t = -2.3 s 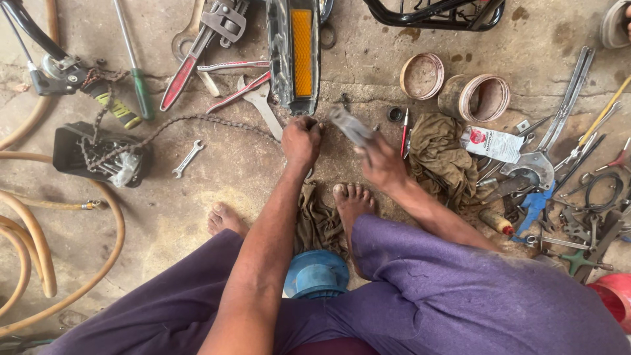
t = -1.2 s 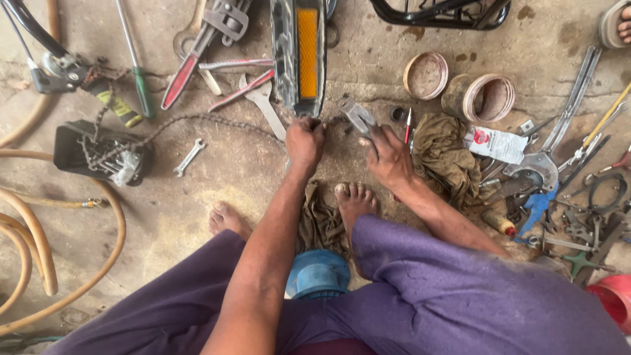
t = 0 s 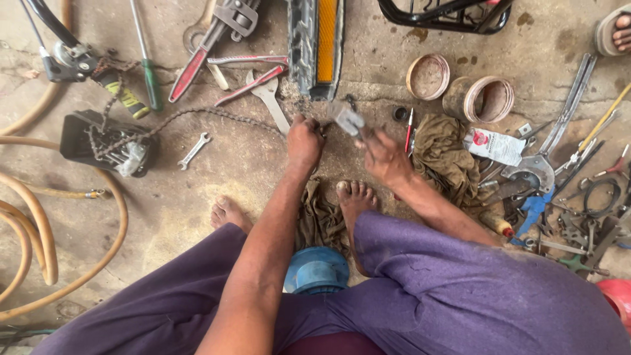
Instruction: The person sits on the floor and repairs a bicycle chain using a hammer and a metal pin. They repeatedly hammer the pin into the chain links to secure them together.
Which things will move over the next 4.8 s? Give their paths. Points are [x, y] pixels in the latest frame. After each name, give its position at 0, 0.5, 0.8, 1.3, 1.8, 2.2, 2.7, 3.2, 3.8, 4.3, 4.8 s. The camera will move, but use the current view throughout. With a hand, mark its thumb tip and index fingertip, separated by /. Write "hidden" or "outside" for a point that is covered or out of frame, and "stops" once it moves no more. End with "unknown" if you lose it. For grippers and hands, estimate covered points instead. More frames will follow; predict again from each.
steel claw hammer: [373, 146] [385, 156] [397, 145] [383, 148] stops
left hand: [318, 126]/[319, 125] [317, 126]/[317, 124] [310, 122]/[313, 117] [295, 139]/[294, 136] [265, 132]/[265, 129] [260, 134]/[259, 133] [315, 134]/[312, 124] [313, 137]/[310, 134] [315, 137]/[313, 134] stops
right hand: [367, 143]/[358, 119] [368, 144]/[361, 131] [393, 123]/[397, 117] [327, 125]/[330, 127] [345, 99]/[342, 96] [353, 138]/[349, 129] [368, 140]/[363, 123] [343, 134]/[345, 125] [340, 135]/[340, 123] [341, 136]/[339, 122] [375, 153]/[378, 148]

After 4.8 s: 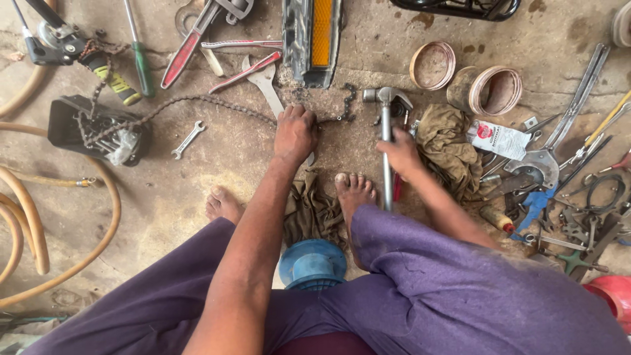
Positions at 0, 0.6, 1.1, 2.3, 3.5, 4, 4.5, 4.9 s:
steel claw hammer: [386, 138] [376, 144] [387, 143] [382, 138] [378, 139] [381, 151] [386, 148] [407, 146]
left hand: [315, 126]/[313, 122] [315, 125]/[311, 122] [324, 125]/[319, 121] [322, 122]/[321, 122] [327, 121]/[324, 123] [322, 134]/[327, 128] [324, 128]/[327, 127] [332, 127]/[325, 121]
right hand: [376, 145]/[379, 139] [368, 149]/[373, 122] [376, 149]/[384, 122] [372, 142]/[379, 117] [374, 143]/[381, 120] [378, 161]/[381, 140] [381, 147]/[382, 128] [403, 144]/[409, 132]

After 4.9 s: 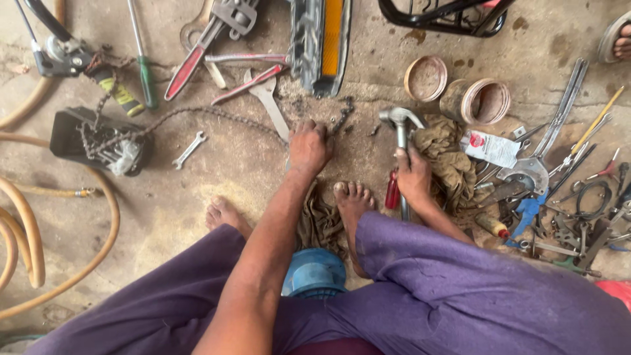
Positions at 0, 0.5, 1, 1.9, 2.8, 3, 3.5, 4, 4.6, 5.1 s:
left hand: [330, 138]/[323, 132] [334, 136]/[328, 132] [330, 136]/[325, 134] [313, 137]/[308, 134] [320, 155]/[316, 148] [313, 136]/[310, 136] [325, 121]/[321, 118] [324, 128]/[319, 125] [313, 139]/[308, 136] [317, 135]/[311, 134]
right hand: [399, 154]/[404, 142] [361, 113]/[332, 104] [353, 119]/[344, 110] [335, 126]/[330, 114] [337, 132]/[335, 123] [335, 133]/[332, 124] [333, 141]/[330, 125] [333, 139]/[331, 127] [330, 129]/[331, 122] [376, 148]/[385, 125]

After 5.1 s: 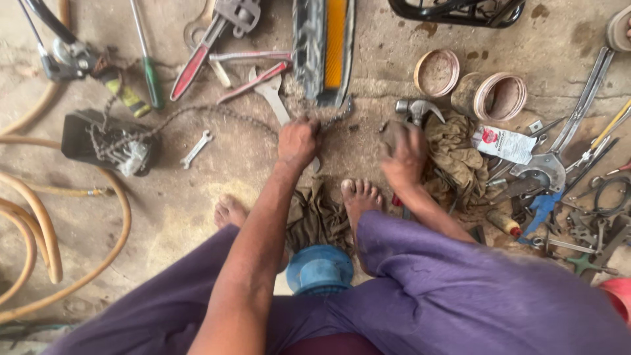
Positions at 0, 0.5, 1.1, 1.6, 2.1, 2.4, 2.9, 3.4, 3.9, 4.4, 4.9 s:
steel claw hammer: [412, 151] [419, 148] [384, 147] [401, 138] [395, 146] stops
right hand: [383, 143]/[393, 119] [410, 142]/[427, 122] [373, 151]/[373, 134] [394, 120]/[391, 118] [334, 147]/[331, 142] [337, 145]/[332, 142] [344, 114]/[345, 111] [337, 119]/[335, 107] [338, 122]/[335, 109] [389, 126]/[398, 111] [332, 101]/[333, 111]

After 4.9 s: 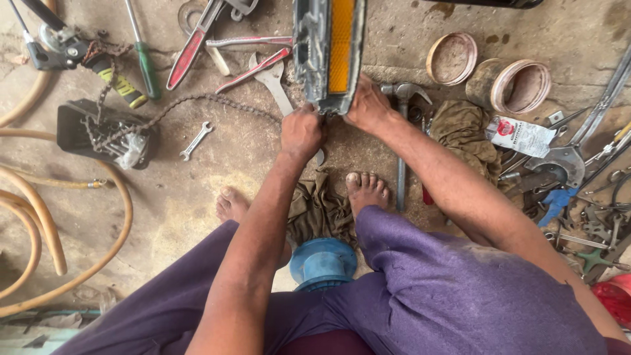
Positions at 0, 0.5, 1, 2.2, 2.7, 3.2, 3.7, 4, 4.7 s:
steel claw hammer: [402, 136] [402, 136] [402, 136] [402, 135] [401, 136] [401, 136] [411, 134] [403, 138] [385, 139]
right hand: [338, 87]/[338, 98] [335, 91]/[345, 88] [343, 107]/[343, 102] [394, 135]/[407, 115] [347, 106]/[342, 99] [348, 111]/[350, 97] [403, 133]/[411, 116] [396, 142]/[407, 123] [376, 139]/[370, 115]

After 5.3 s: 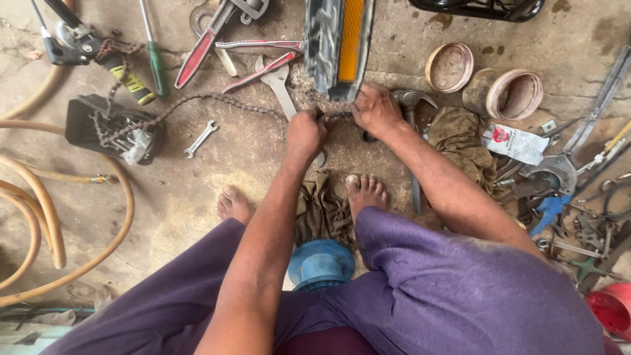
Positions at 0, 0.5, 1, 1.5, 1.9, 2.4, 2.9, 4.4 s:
right hand: [348, 100]/[347, 94] [344, 104]/[347, 98] [344, 116]/[343, 106] [343, 116]/[341, 103] [348, 113]/[348, 99] [410, 137]/[419, 128] [382, 145]/[395, 123] [344, 97]/[325, 98]

